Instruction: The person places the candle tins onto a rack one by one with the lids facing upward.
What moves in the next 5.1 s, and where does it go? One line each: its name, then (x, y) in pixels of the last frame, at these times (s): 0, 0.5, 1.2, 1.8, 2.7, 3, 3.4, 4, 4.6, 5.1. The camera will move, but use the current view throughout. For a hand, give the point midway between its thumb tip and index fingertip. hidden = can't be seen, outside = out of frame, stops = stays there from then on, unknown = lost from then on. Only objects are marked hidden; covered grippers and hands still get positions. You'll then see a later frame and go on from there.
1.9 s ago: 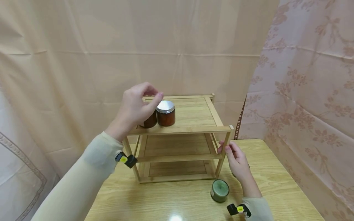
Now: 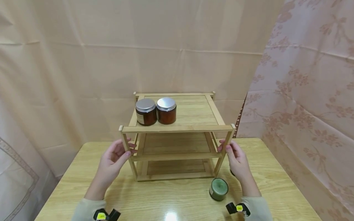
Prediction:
dark green candle jar with black lid: hidden hidden (238, 167) (238, 167) (239, 167) (239, 167) (239, 167) (239, 167) (241, 163) (242, 157)
right hand: (224, 144) (224, 144) (236, 146) (238, 157) (237, 166) (237, 166) (237, 166) (237, 167) (238, 162) (239, 157)

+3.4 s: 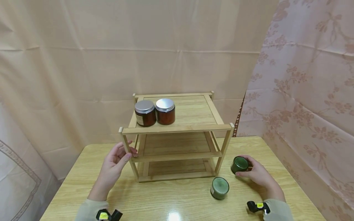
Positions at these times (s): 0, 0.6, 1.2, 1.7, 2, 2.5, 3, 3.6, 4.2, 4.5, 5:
dark green candle jar with black lid: (240, 166) (240, 166) (241, 162) (242, 156) (244, 153) (245, 149) (245, 146) (247, 145) (247, 144) (249, 143) (255, 134)
right hand: (237, 165) (238, 166) (238, 160) (240, 156) (242, 151) (245, 148) (244, 146) (246, 144) (247, 144) (250, 142) (257, 133)

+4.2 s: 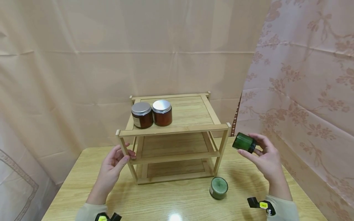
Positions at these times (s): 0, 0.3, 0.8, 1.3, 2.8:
dark green candle jar with black lid: (244, 143) (246, 142) (252, 133) (249, 118) (204, 104)
right hand: (245, 143) (247, 141) (254, 132) (251, 116) (202, 99)

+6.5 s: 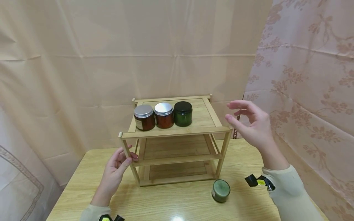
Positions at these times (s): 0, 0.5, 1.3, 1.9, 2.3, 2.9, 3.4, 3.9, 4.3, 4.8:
right hand: (229, 112) (236, 147) (222, 180) (219, 186) stops

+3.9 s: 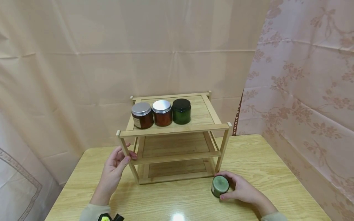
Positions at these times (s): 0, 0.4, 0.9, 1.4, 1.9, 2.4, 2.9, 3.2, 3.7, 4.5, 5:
lighter green candle jar with black lid: (220, 187) (220, 186) (221, 186) (222, 186) (228, 180) (232, 175) (235, 172) (236, 171) (237, 169) (240, 162) (243, 157)
right hand: (218, 186) (219, 186) (219, 186) (220, 186) (226, 179) (230, 174) (232, 170) (234, 169) (235, 167) (237, 159) (240, 154)

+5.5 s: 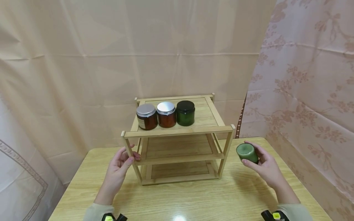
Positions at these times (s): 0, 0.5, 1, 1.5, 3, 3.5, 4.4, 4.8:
lighter green candle jar with black lid: (248, 154) (250, 150) (251, 147) (249, 147) (250, 144) (249, 142) (252, 129) (251, 121)
right hand: (244, 151) (249, 148) (250, 145) (247, 145) (250, 141) (250, 138) (250, 126) (250, 117)

